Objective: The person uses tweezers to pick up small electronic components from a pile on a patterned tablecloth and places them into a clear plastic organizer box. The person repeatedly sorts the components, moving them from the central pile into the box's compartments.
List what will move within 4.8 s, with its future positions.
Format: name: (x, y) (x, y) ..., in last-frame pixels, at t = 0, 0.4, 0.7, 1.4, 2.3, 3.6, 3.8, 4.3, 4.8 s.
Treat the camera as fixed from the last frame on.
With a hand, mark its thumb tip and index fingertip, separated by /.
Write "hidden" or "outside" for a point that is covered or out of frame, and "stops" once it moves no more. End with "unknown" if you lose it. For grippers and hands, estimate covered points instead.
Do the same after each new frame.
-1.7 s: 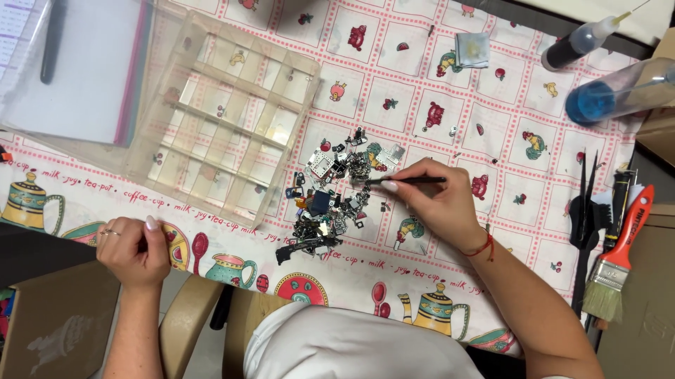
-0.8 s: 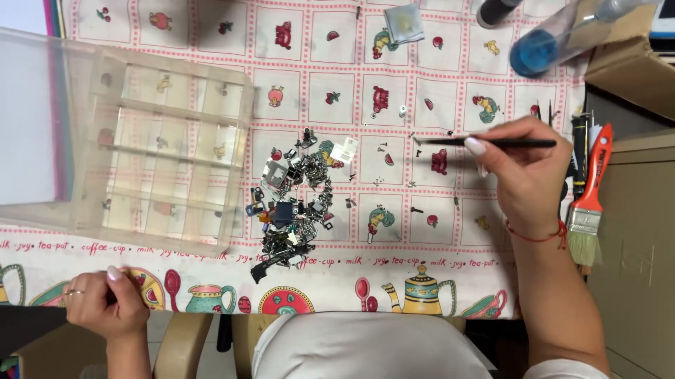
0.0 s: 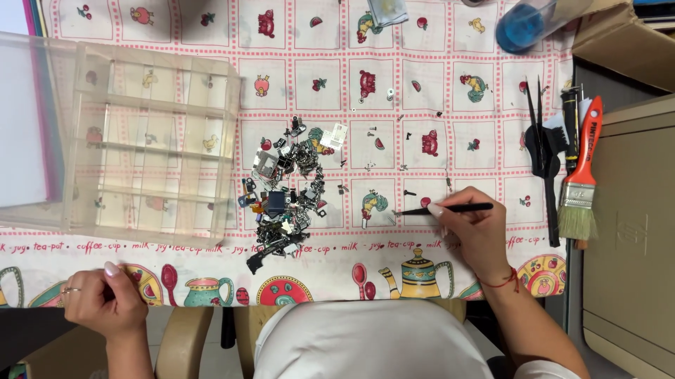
black tweezers: (445, 210) (442, 213) (442, 212) (448, 205) (406, 201) (317, 187) (318, 193) (321, 187) (318, 192)
dark blue square component: (276, 201) (276, 201) (276, 201) (276, 201) (276, 201) (272, 160) (268, 157) stops
right hand: (434, 209)/(440, 210) (430, 213)/(438, 213) (433, 211)/(439, 210) (442, 205)/(447, 204) (393, 207)/(387, 199) (308, 187)/(306, 184) (308, 196)/(303, 193) (306, 200)/(302, 186) (308, 203)/(305, 191)

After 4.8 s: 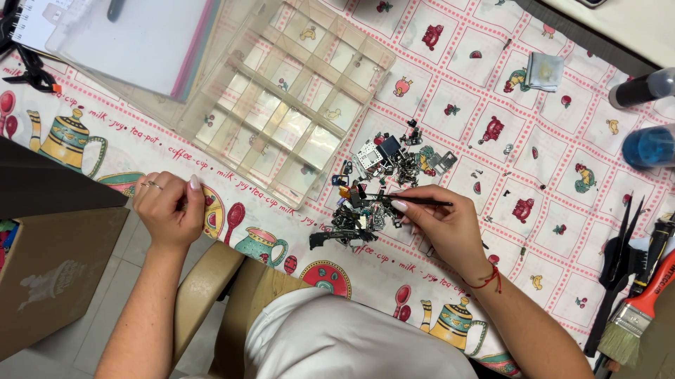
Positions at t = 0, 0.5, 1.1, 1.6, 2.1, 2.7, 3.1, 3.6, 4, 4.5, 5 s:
black tweezers: (411, 200) (413, 202) (472, 185) (506, 167) (495, 164) (475, 179) (425, 226) (393, 232) (388, 244) (386, 245) (386, 235)
small black component: hidden (359, 197) (410, 182) (445, 165) (438, 164) stops
left hand: (192, 178)/(186, 206) (193, 179)/(185, 207) (184, 182)/(182, 205) (178, 179)/(180, 200) (177, 179)/(179, 201) (184, 182)/(181, 204) (188, 181)/(181, 209) stops
right hand: (398, 205)/(398, 193) (401, 205)/(401, 195) (461, 187)/(459, 182) (493, 165)/(491, 161) (482, 162)/(484, 160) (463, 181)/(461, 174) (403, 229)/(403, 216) (380, 240)/(375, 225) (377, 249)/(367, 235) (374, 251)/(366, 237) (381, 241)/(370, 229)

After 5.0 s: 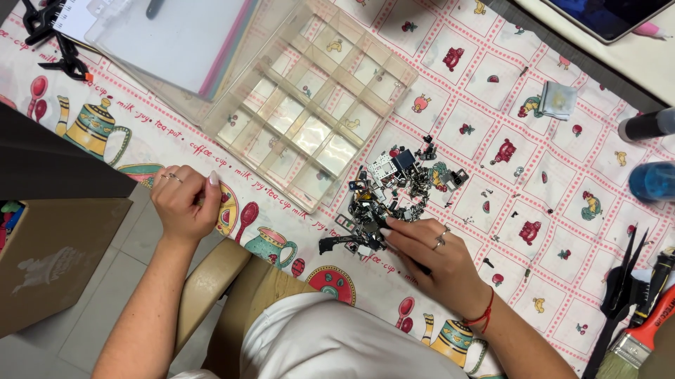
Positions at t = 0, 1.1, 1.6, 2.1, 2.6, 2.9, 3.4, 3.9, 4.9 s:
black tweezers: (401, 244) (424, 220) (397, 252) (416, 231) (415, 230) (408, 237) (415, 225) (403, 236) (433, 226)
right hand: (396, 249)/(386, 237) (411, 219)/(407, 216) (393, 247)/(380, 239) (405, 237)/(397, 231) (412, 231)/(405, 226) (408, 236)/(399, 230) (416, 224)/(407, 213) (404, 238)/(396, 231) (432, 230)/(424, 212)

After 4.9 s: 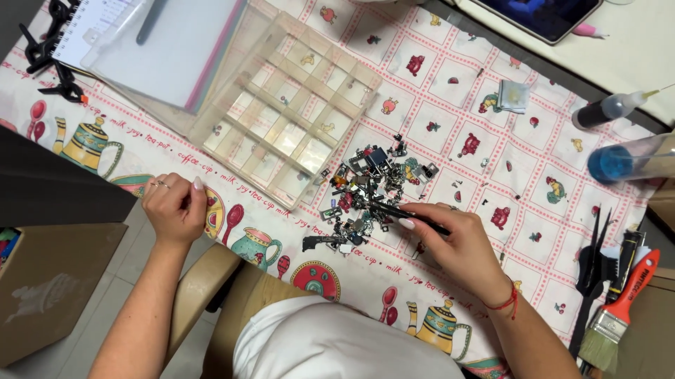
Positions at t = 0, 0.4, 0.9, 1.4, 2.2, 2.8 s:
black tweezers: (411, 217) (418, 212) (412, 204) (421, 201) (367, 180) (364, 181)
right hand: (410, 221)/(402, 205) (415, 217)/(411, 204) (418, 207)/(405, 191) (421, 208)/(415, 195) (372, 180)/(365, 175) (366, 179)/(364, 180)

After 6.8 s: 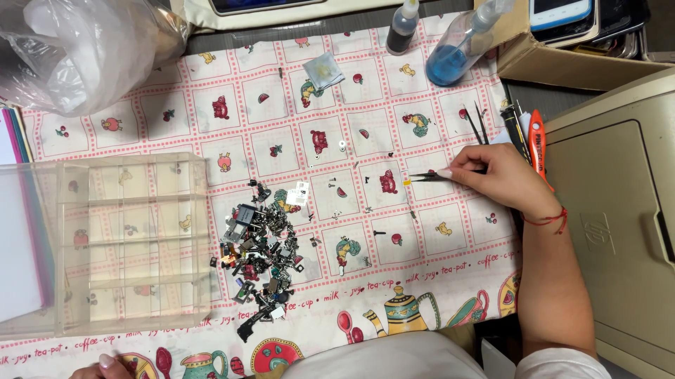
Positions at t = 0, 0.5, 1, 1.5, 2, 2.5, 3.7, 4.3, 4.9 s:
black tweezers: (443, 176) (447, 173) (456, 164) (440, 205) (393, 211) (346, 176) (289, 233) stops
right hand: (449, 175)/(449, 175) (446, 169)/(460, 181) (461, 159)/(461, 163) (441, 210)/(425, 204) (404, 211)/(397, 204) (360, 180)/(352, 169) (299, 230)/(296, 225) stops

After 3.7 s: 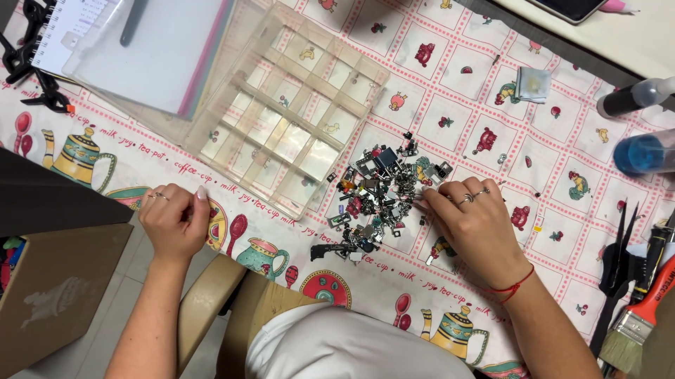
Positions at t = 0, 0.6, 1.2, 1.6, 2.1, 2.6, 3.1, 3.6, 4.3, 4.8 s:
black tweezers: (416, 197) (415, 197) (417, 197) (418, 197) (418, 198) (415, 198) (447, 185) (419, 193) (415, 193) (421, 191)
right hand: (427, 201)/(428, 195) (431, 199)/(431, 199) (434, 200)/(431, 196) (438, 199)/(435, 197) (431, 199)/(433, 197) (431, 199)/(433, 198) (463, 188)/(460, 185) (431, 198)/(433, 194) stops

